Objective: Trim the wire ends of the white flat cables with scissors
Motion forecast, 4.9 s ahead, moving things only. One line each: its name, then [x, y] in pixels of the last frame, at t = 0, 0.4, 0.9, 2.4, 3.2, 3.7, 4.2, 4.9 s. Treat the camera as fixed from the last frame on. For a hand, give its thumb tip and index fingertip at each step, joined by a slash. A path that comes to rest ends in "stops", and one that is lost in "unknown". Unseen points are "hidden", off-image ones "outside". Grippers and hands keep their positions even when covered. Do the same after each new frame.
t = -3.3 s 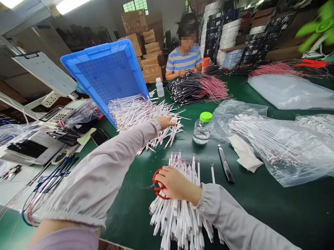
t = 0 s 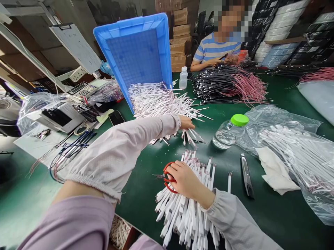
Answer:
red-handled scissors: [166, 177] [167, 177] [166, 177] [168, 177] [169, 177] [177, 179] [176, 182] [193, 160]
small bunch of white flat cables: [189, 135] [193, 131] [191, 131] [145, 71] [149, 148] [150, 151] [148, 154] [166, 170]
left hand: [184, 126]/[188, 131] [186, 125]/[188, 127] [183, 125]/[187, 129] [148, 62]/[156, 72] [155, 135]/[160, 138] [159, 139]/[162, 143] [157, 146]/[158, 145] [179, 158]/[178, 157]
right hand: [172, 175]/[167, 175] [172, 175]/[167, 175] [171, 175]/[166, 175] [172, 174]/[166, 174] [172, 176]/[169, 176] [173, 180]/[172, 177] [174, 181]/[173, 176] [186, 155]/[185, 150]

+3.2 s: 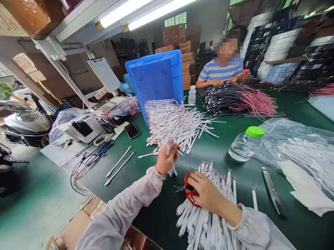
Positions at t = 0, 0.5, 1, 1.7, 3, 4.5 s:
red-handled scissors: [187, 189] [196, 192] [195, 195] [212, 170] [205, 171] [210, 166]
small bunch of white flat cables: [171, 156] [168, 160] [168, 163] [185, 181] stops
left hand: [177, 143]/[179, 147] [177, 149]/[179, 152] [177, 155]/[177, 153] [198, 168]/[196, 168] [196, 166]/[192, 167] [196, 164]/[196, 168]
right hand: [191, 188]/[187, 188] [192, 192]/[190, 189] [192, 194]/[190, 188] [204, 165]/[202, 161] [205, 170]/[198, 157] [214, 165]/[211, 161]

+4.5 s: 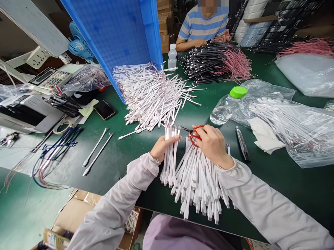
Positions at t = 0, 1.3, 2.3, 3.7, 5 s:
left hand: [181, 135]/[181, 139] [185, 139]/[180, 145] [182, 138]/[181, 132] [184, 137]/[182, 139] [185, 138]/[181, 138]
right hand: [197, 133]/[194, 129] [191, 134]/[186, 132] [199, 134]/[195, 133] [197, 134]/[193, 131] [198, 132]/[194, 129]

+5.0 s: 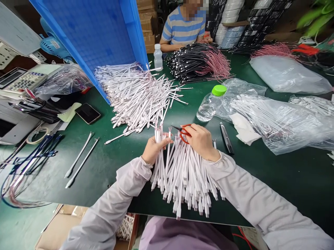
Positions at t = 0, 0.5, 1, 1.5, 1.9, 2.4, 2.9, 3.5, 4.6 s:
red-handled scissors: [182, 132] [185, 131] [186, 133] [181, 138] [177, 140] [178, 138] [180, 138] [176, 139] [182, 131]
small bunch of white flat cables: [159, 156] [161, 156] [159, 160] [158, 159] [160, 158] [159, 156] [159, 156] [160, 156] [162, 150]
left hand: [173, 138]/[170, 138] [176, 143]/[173, 143] [171, 149]/[167, 151] [170, 146]/[166, 145] [172, 144]/[167, 143] [170, 139]/[165, 139] [170, 139]/[165, 138] [173, 141]/[167, 140] [175, 139]/[170, 139]
right hand: [186, 131]/[182, 128] [176, 133]/[177, 134] [184, 136]/[191, 138] [178, 137]/[180, 139] [178, 141]/[171, 139] [183, 138]/[179, 135] [185, 138]/[181, 137] [177, 140]/[169, 135] [180, 131]/[175, 126]

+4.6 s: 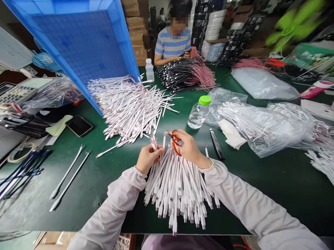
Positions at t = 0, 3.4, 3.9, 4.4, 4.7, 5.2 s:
red-handled scissors: [174, 140] [162, 161] [159, 156] [165, 142] [166, 143] [170, 148]
right hand: [172, 140]/[167, 136] [165, 163]/[170, 165] [161, 158]/[161, 154] [162, 147]/[168, 148] [164, 147]/[170, 148] [169, 149]/[167, 151]

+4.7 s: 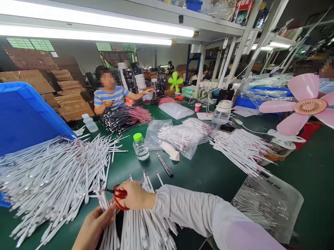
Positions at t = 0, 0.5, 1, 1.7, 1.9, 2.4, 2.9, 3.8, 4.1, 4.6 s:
red-handled scissors: [117, 194] [123, 196] [122, 198] [123, 193] [120, 193] [120, 189] [122, 186] stops
small bunch of white flat cables: [109, 222] [105, 230] [106, 230] [104, 230] [107, 226] [108, 224] [108, 225] [110, 223] stops
left hand: [122, 209]/[115, 207] [112, 201]/[112, 204] [114, 201]/[112, 203] [110, 201]/[110, 202] [112, 202]/[111, 200] [114, 204]/[114, 203] [114, 199]/[116, 202] [119, 207]/[119, 206] stops
right hand: [117, 200]/[123, 197] [121, 199]/[120, 203] [120, 201]/[116, 202] [116, 199]/[114, 198] [111, 203]/[109, 201] [110, 204]/[112, 204] [110, 198]/[118, 199] [110, 197]/[121, 195] stops

